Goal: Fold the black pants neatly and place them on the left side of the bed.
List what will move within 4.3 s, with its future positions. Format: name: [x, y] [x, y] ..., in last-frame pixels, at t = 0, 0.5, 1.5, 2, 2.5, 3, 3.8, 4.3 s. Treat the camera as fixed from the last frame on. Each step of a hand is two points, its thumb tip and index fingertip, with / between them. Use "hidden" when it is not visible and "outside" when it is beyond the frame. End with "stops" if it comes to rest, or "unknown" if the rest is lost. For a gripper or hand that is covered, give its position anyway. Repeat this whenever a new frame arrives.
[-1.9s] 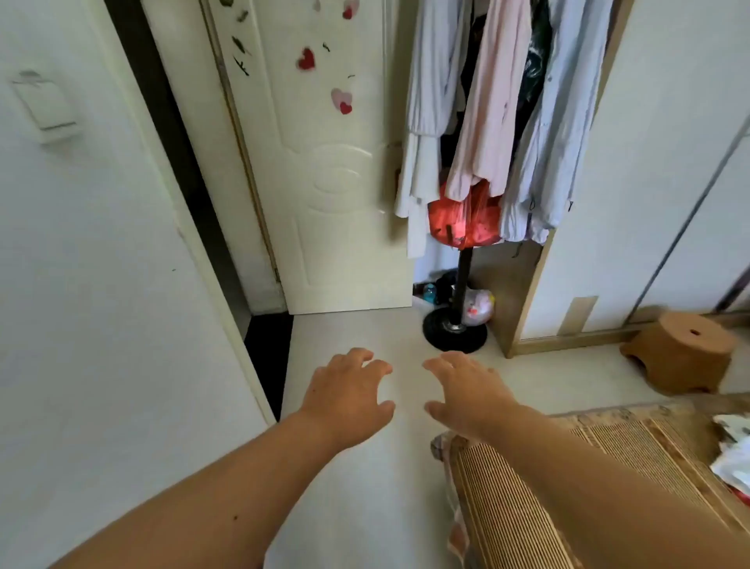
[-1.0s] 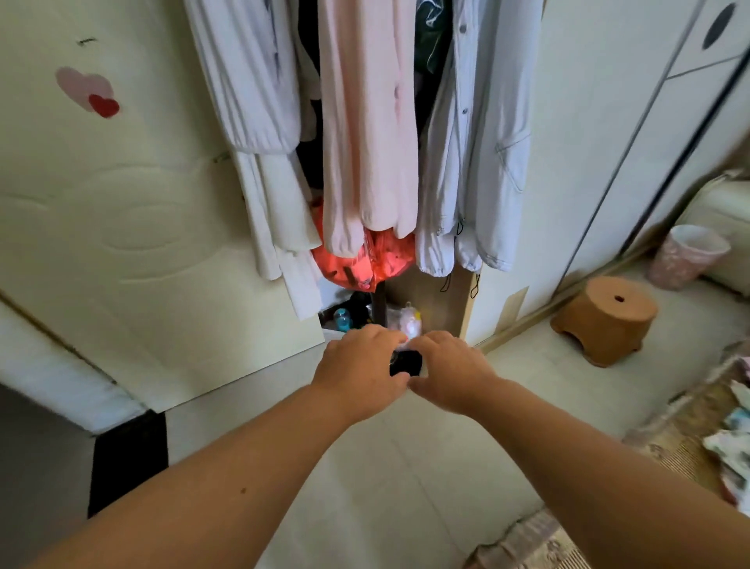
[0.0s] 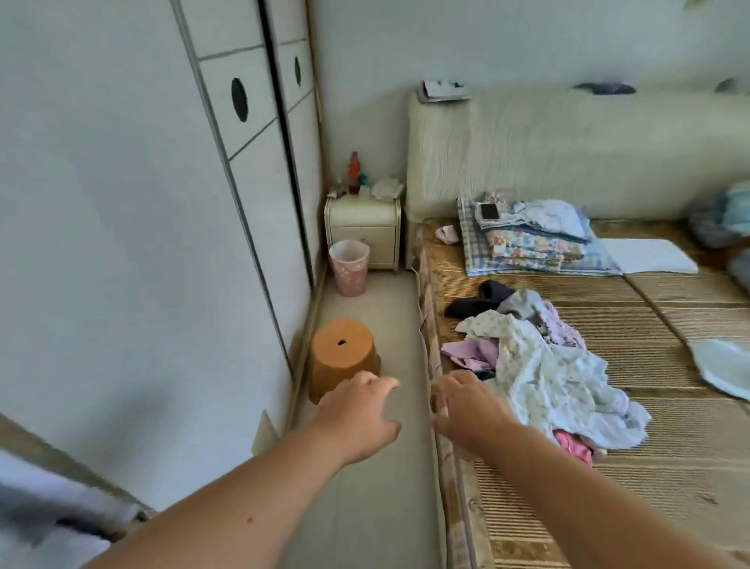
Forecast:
pile of mixed clothes: [545, 375] [545, 375] [545, 375] [545, 375] [545, 375] [545, 375] [545, 375] [518, 373]
left hand: [401, 420]/[398, 376] [422, 283]/[428, 265] [529, 221]/[540, 217] [555, 239]/[576, 241] [546, 272]/[565, 270] [518, 287]/[534, 281] [471, 296]/[493, 282] [480, 315]/[504, 294]
right hand: [426, 415]/[430, 384] [445, 292]/[449, 276] [540, 236]/[554, 231] [547, 248]/[582, 248] [540, 268]/[562, 279] [519, 289]/[542, 282] [467, 304]/[491, 290] [489, 333]/[514, 308]

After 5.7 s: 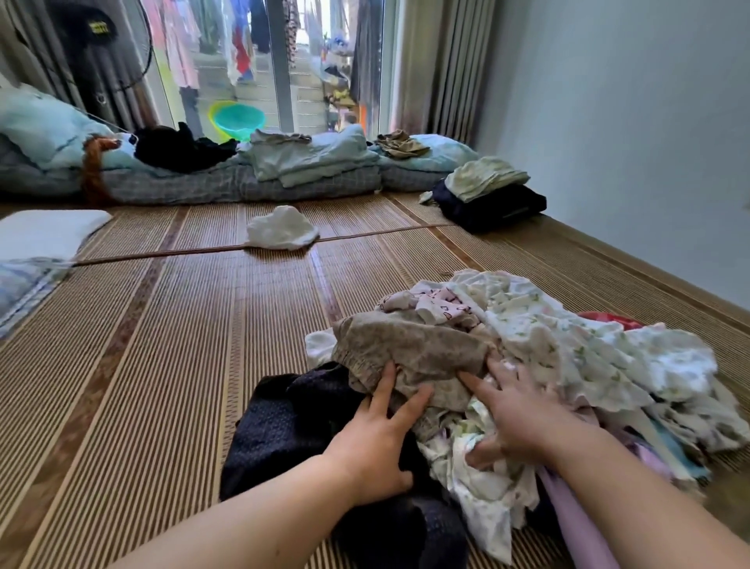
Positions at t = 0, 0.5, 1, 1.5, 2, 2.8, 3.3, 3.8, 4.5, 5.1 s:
black dotted pants: [322, 440] [337, 417] [306, 406] [281, 377] [223, 442] [272, 432] [211, 353] [199, 360] [203, 340] [231, 340]
gray patterned pants: [412, 355] [245, 506] stops
white patterned pants: [539, 346] outside stops
pile of mixed clothes: [562, 381] [468, 412] stops
left hand: [412, 471]/[431, 380] [270, 553]/[276, 522] outside outside outside outside outside unknown
right hand: [460, 453]/[459, 363] outside/[345, 537] [273, 462]/[241, 447] [34, 242]/[3, 150] outside outside outside unknown

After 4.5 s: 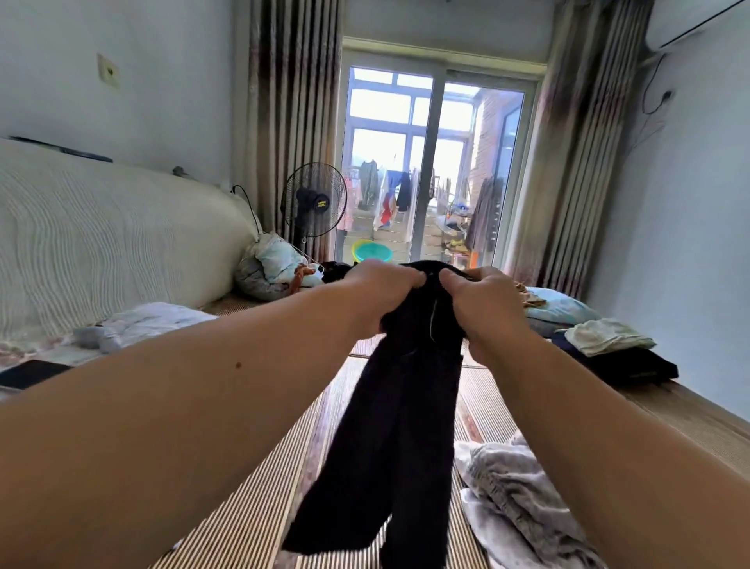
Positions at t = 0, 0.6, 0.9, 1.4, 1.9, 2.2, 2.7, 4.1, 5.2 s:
black dotted pants: [398, 422] [419, 428] [397, 452] [394, 361] [376, 547] [375, 546] [369, 550] outside [371, 564]
left hand: [427, 282]/[422, 291] [402, 331]/[409, 316] [393, 336]/[397, 331] [386, 338]/[377, 333] outside [347, 511]/[341, 501] outside/[353, 558] outside [326, 508]/[340, 492]
right hand: [433, 266]/[443, 277] [457, 306]/[431, 286] [447, 326]/[432, 308] [437, 345]/[426, 321] outside [407, 501]/[410, 483] outside/[401, 566] [414, 565]/[404, 551] [422, 502]/[424, 483]

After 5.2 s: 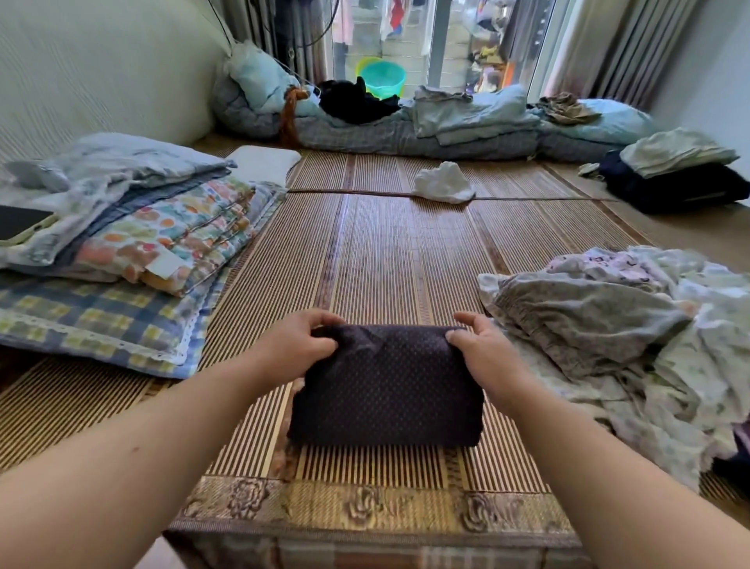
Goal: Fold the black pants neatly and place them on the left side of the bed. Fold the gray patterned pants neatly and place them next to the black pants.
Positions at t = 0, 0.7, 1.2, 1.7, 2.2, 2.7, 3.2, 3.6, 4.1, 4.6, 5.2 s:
black dotted pants: [389, 387] [371, 347] [300, 269] [289, 274] stops
gray patterned pants: [586, 323] [586, 323] [586, 323] [586, 323] [594, 316] [630, 248] [501, 235] [371, 279] [399, 185] [408, 129] [443, 180]
left hand: [335, 342]/[351, 327] [360, 384]/[373, 344] [293, 305]/[297, 268] [421, 339]/[430, 284] [543, 333]/[553, 307] [634, 198]/[626, 194] [493, 53]/[517, 14] [310, 15]/[284, 44] outside outside outside
right hand: [445, 333]/[446, 314] [380, 395]/[381, 351] [299, 307]/[307, 272] [458, 299]/[468, 256] [608, 314]/[590, 313] [587, 254]/[616, 211] [546, 156]/[521, 150] [471, 106]/[472, 107] outside outside outside

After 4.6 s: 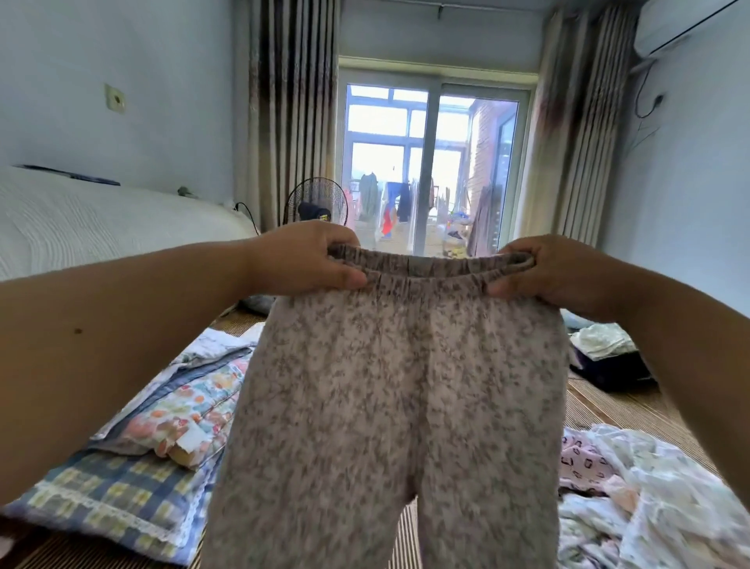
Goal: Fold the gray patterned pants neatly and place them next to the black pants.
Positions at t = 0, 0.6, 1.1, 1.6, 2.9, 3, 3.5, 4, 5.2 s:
gray patterned pants: [396, 411] [407, 413] [439, 418] [420, 424] outside outside outside outside [309, 413]
left hand: [370, 284]/[356, 276] [450, 195]/[457, 262] [421, 300]/[428, 296] [426, 311]/[414, 314] outside outside/[375, 547] outside [343, 495]/[336, 477] [278, 400]/[289, 381]
right hand: [485, 295]/[482, 281] [412, 241]/[419, 268] [471, 274]/[453, 258] [454, 302]/[453, 299] outside/[434, 546] outside/[449, 532] outside [456, 513]/[460, 489] [343, 400]/[355, 371]

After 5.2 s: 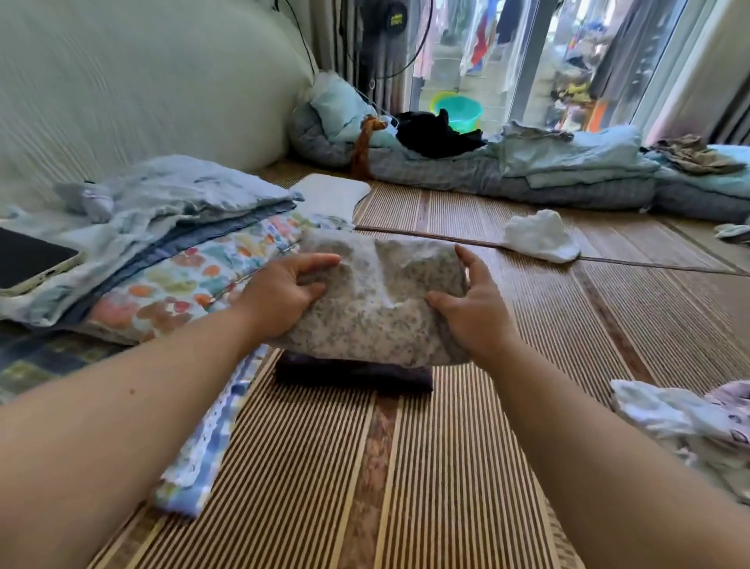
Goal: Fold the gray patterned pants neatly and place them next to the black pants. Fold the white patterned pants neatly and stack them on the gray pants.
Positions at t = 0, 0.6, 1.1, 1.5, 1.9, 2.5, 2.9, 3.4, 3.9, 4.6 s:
gray patterned pants: [373, 299] [367, 328] [354, 324] stops
white patterned pants: outside outside outside outside outside outside outside [683, 448] outside outside
left hand: [323, 284]/[340, 255] [374, 347]/[365, 299] outside outside outside outside unknown
right hand: [429, 293]/[452, 247] [394, 345]/[419, 295] outside outside outside unknown

